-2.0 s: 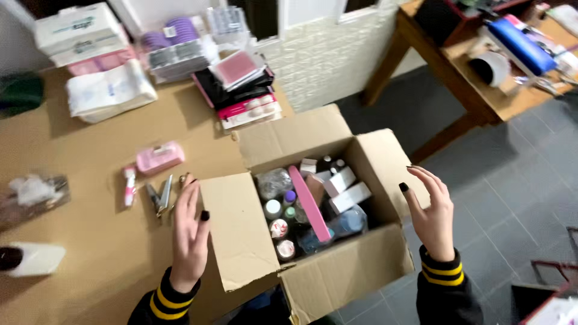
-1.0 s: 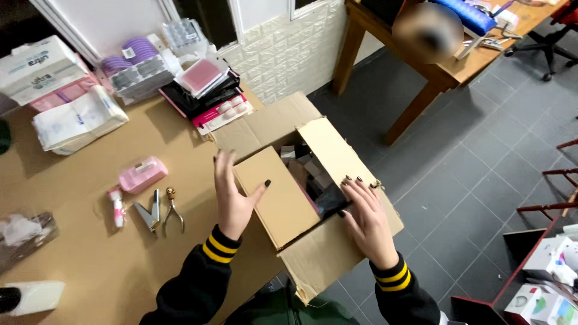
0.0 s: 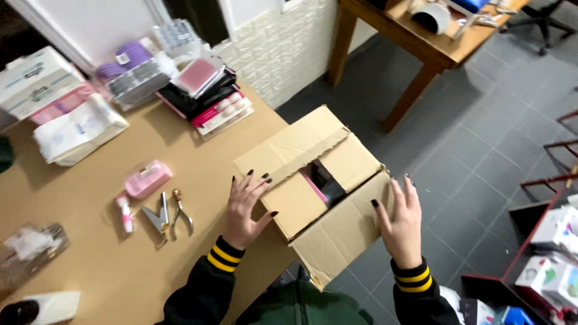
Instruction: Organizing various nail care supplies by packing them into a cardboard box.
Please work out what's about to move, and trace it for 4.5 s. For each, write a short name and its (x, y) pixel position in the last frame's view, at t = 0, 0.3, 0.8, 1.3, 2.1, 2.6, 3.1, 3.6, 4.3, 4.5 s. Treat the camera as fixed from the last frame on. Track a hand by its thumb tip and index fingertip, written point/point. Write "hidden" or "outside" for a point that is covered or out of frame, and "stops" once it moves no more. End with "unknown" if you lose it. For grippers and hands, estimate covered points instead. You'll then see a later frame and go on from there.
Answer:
cardboard box with black RECICLAME label: (312, 188) (316, 186) (310, 172) (308, 173) (304, 179) (304, 186) (313, 186) (346, 195) (538, 169) (570, 150)
left hand: (280, 213)/(270, 184) (277, 213)/(270, 185) (282, 208)/(272, 181) (268, 187)/(270, 183) (254, 178)/(257, 163) (267, 185)/(260, 165) (277, 155)/(280, 140) (310, 153)/(311, 152) (554, 115)/(519, 122) outside/(544, 108)
right hand: (375, 202)/(393, 179) (415, 189)/(432, 166) (323, 178)/(334, 150) (345, 147)/(342, 122) (362, 163)/(351, 159) (363, 189)/(339, 189) (369, 218)/(346, 211) (402, 231)/(379, 223) (573, 219)/(544, 205) outside

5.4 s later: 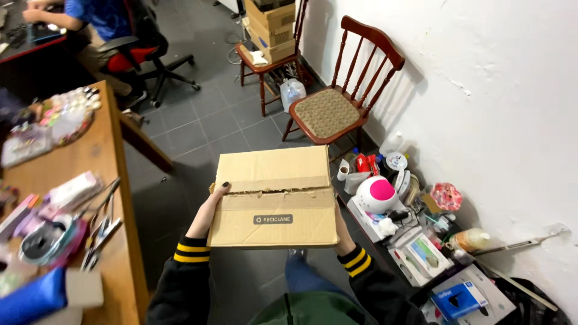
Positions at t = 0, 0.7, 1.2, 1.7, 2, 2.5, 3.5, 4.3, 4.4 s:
cardboard box with black RECICLAME label: (274, 196) (278, 65) (298, 44) (321, 65) (325, 88) (330, 98) (335, 91) (337, 80) (336, 78)
left hand: (231, 185)/(228, 188) (254, 66)/(253, 75) (285, 41)/(283, 52) (313, 49)/(308, 59) (322, 67)/(316, 75) (325, 85)/(320, 91) (328, 86)/(324, 90) (329, 77)/(330, 75) (325, 79)/(330, 79)
right hand: (328, 199)/(311, 200) (317, 65)/(307, 75) (330, 52)/(329, 64) (345, 88)/(343, 97) (345, 114)/(338, 117) (348, 116)/(339, 118) (351, 100)/(352, 110) (351, 93)/(357, 102) (352, 90)/(358, 96)

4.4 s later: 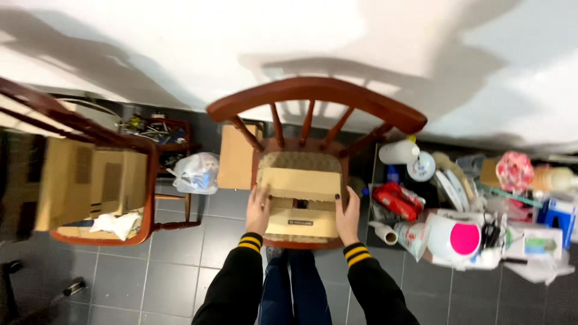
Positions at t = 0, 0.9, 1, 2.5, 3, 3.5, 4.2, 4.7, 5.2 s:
cardboard box with black RECICLAME label: (299, 202) (206, 301) (206, 301) (206, 301) (206, 301) (206, 301) hidden hidden hidden
cardboard box with printed tape: outside outside outside outside (324, 310) outside outside outside outside
left hand: (267, 198)/(268, 185) outside outside outside outside outside outside outside outside
right hand: (339, 195)/(348, 186) outside outside outside outside outside outside outside outside

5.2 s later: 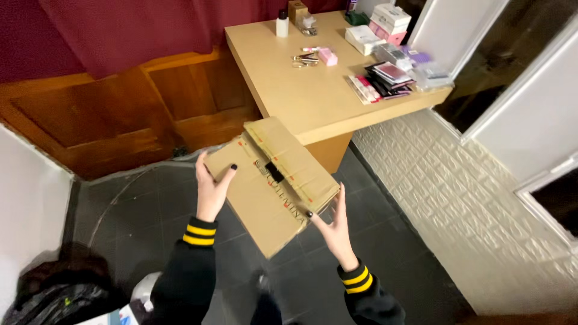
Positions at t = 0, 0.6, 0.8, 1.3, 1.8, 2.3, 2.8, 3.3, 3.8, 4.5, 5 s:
cardboard box with printed tape: (273, 182) (288, 85) (295, 77) (306, 58) (304, 53) (306, 44) (301, 55) (300, 55) (302, 54) (302, 68) (301, 73)
left hand: (235, 167)/(204, 152) (264, 62)/(247, 51) (272, 57)/(256, 47) (282, 40)/(266, 31) (315, 54)/(312, 59) (287, 42)/(285, 48) (279, 76)/(275, 63) (277, 75)/(276, 65) (277, 59)/(288, 48) (271, 51)/(273, 43) (268, 53)/(268, 59)
right hand: (305, 213)/(343, 183) (308, 109)/(339, 95) (314, 96)/(342, 84) (326, 77)/(351, 63) (316, 87)/(316, 80) (345, 49)/(340, 45) (336, 60)/(335, 52) (330, 61)/(331, 51) (304, 56)/(304, 47) (321, 91)/(321, 73) (311, 94)/(321, 82)

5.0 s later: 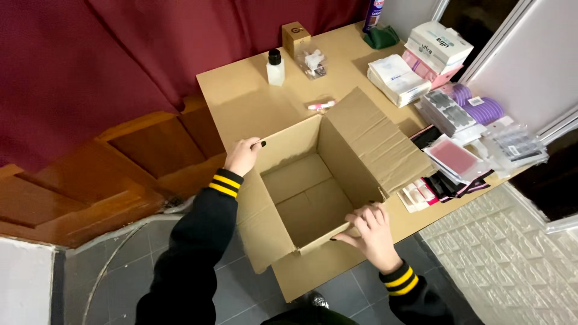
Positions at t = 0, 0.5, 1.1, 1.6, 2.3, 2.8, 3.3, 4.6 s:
cardboard box with printed tape: (312, 185) (312, 188) (311, 188) (312, 186) (322, 191) (329, 194) stops
white Ultra One box: (439, 46) (439, 46) (439, 46) (439, 46) (439, 46) (438, 43) (433, 40) (390, 99)
left hand: (258, 144)/(259, 150) (256, 153)/(258, 150) (246, 161)/(253, 161) (259, 167)/(253, 150) unknown
right hand: (333, 235)/(349, 219) (355, 243)/(364, 188) (361, 222)/(379, 186) (379, 233)/(385, 180) (465, 112)/(466, 101) (439, 62)/(454, 47) (435, 60)/(457, 38) (425, 85)/(450, 59)

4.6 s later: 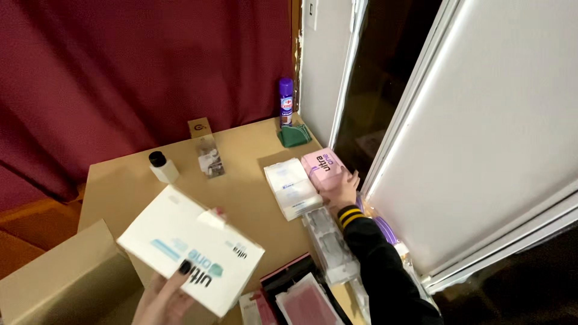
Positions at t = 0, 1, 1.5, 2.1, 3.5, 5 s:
white Ultra One box: (191, 248) (40, 324) outside outside outside outside
pink Ultra One box: (325, 170) (269, 187) (98, 319) outside outside outside
left hand: (188, 269)/(190, 253) outside outside outside outside outside
right hand: (319, 192)/(345, 166) (289, 228)/(301, 179) outside/(115, 292) outside outside outside/(67, 279)

